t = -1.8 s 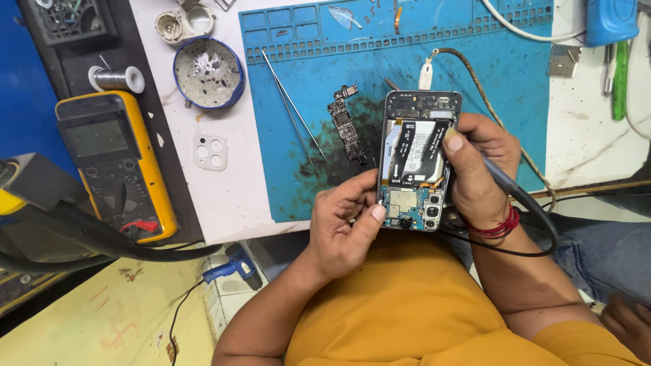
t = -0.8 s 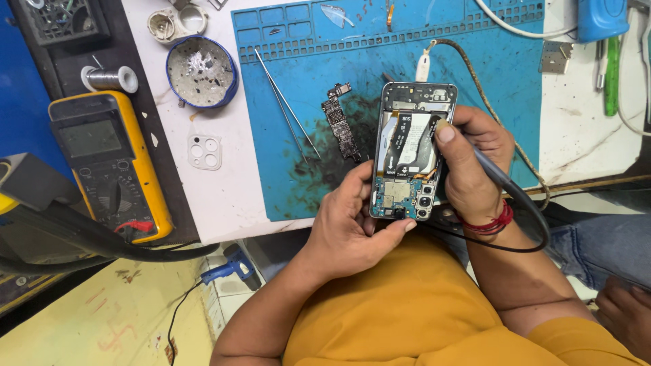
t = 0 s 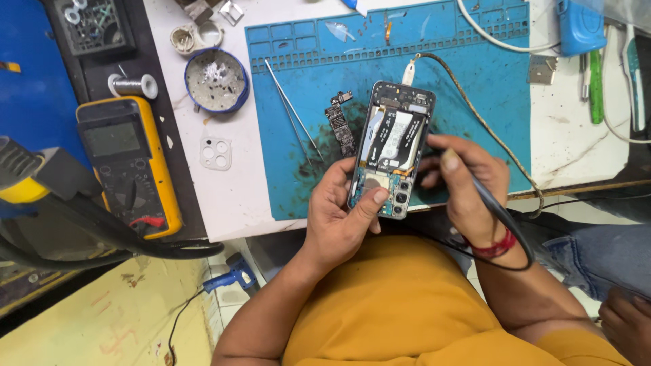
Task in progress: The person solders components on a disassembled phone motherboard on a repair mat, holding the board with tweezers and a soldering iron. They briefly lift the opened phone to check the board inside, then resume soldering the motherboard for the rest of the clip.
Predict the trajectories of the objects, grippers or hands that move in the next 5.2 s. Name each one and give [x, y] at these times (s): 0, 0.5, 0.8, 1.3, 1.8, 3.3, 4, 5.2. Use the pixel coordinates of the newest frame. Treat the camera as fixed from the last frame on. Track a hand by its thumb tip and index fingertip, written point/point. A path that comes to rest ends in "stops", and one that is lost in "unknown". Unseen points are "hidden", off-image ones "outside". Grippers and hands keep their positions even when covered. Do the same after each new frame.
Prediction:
opened smartphone: [391, 149] [391, 147] [392, 148] [400, 151] [401, 149] [403, 181] [407, 181] [409, 185]
soldering iron: [475, 186] [446, 197] [438, 189] [446, 192] [422, 200] [449, 148] [464, 149] [472, 153]
charging cable with white plug: [473, 110] [477, 113] [481, 115] [489, 119] [490, 120] [485, 128] [490, 128] [491, 133]
left hand: [382, 191]/[376, 162] [381, 186]/[377, 160] [371, 179]/[378, 161] [364, 178]/[382, 163] [365, 179]/[381, 164] [392, 223]/[388, 182] [382, 191]/[401, 168] [383, 199]/[403, 173]
right hand: [448, 158]/[433, 141] [415, 213]/[434, 197] [404, 210]/[421, 185] [406, 205]/[427, 200] [396, 200]/[405, 191] [400, 173]/[436, 147] [434, 165]/[458, 149] [438, 171]/[469, 158]

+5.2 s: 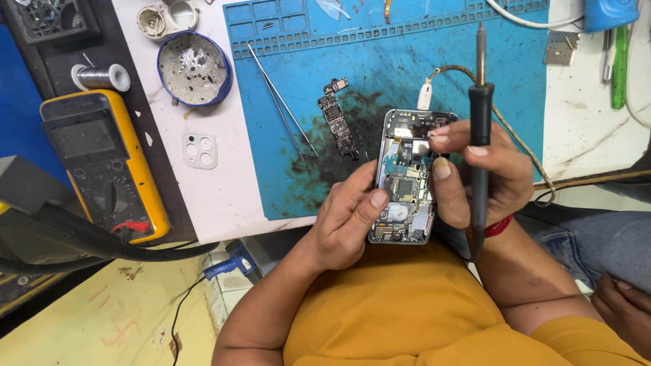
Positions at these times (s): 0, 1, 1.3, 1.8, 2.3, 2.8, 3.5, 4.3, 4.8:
soldering iron: [480, 142] [482, 151] [479, 149] [473, 144] [471, 142] [471, 143] [465, 134] [468, 142] [471, 143]
left hand: [383, 192]/[404, 163] [382, 195]/[401, 167] [381, 193]/[401, 168] [378, 190]/[401, 163] [379, 187]/[402, 161] [377, 188]/[401, 162] stops
right hand: [442, 161]/[477, 148] [440, 169]/[479, 162] [438, 167]/[474, 155] [437, 162]/[465, 150] [435, 162]/[464, 150] [435, 161]/[462, 149] [432, 151]/[453, 138] [435, 157]/[456, 147] [437, 159]/[467, 152]

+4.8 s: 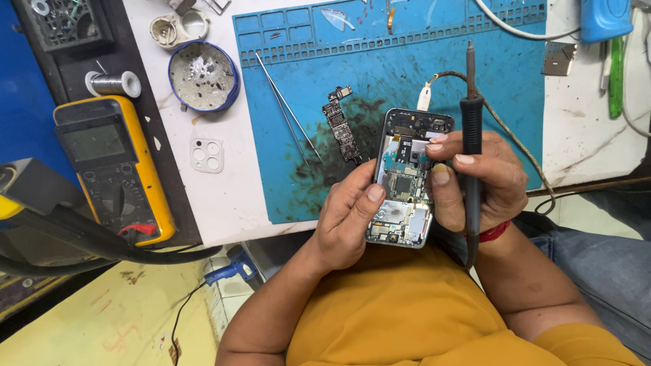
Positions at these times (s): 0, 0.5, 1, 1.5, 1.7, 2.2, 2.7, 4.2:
left hand: [378, 188]/[403, 165] [378, 187]/[403, 164] [379, 187]/[405, 167] [378, 187]/[403, 164] [379, 188]/[403, 165] [369, 180]/[400, 161] [364, 172]/[396, 156] [369, 161]/[401, 159]
right hand: [439, 165]/[467, 158] [438, 165]/[461, 156] [437, 164]/[459, 156] [439, 164]/[457, 154] [438, 163]/[456, 153] [436, 169]/[455, 157] [432, 171]/[454, 158] [447, 174]/[474, 156]

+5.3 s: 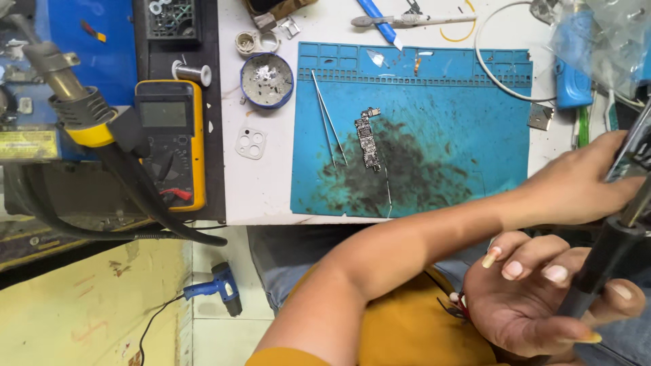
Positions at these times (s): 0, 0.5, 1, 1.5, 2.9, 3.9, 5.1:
opened smartphone: [633, 144] [603, 132] [575, 169] hidden hidden hidden hidden
soldering iron: [600, 264] [617, 262] [472, 205] [455, 185] [437, 205] [432, 208] [437, 180]
narrow black phone motherboard: [367, 140] [367, 140] [367, 140] [367, 140] [384, 140] [383, 140] [383, 160]
metal tweezers: [328, 118] [328, 118] [328, 118] [328, 118] [329, 154] stops
charging cable with white plug: hidden [613, 189] [584, 235] hidden hidden hidden hidden
left hand: [644, 182]/[625, 135] [590, 187]/[580, 132] [384, 169]/[356, 148] [345, 134]/[318, 117] [350, 162]/[352, 156] stops
right hand: [585, 346]/[617, 294] [590, 308]/[632, 272] [459, 199]/[467, 180] [433, 177]/[446, 162] [414, 189]/[419, 185] [412, 191]/[416, 188] [406, 176]/[433, 155]

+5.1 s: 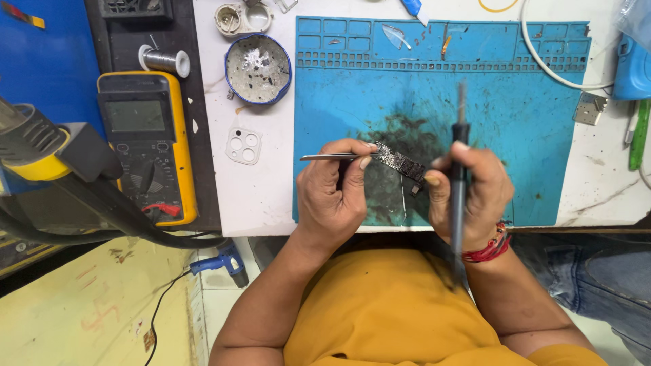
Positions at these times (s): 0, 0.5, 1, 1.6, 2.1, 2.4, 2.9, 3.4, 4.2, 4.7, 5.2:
soldering iron: [459, 178] [456, 214] stops
right hand: [423, 173]/[456, 148] [432, 188]/[436, 186] [429, 186]/[436, 186] stops

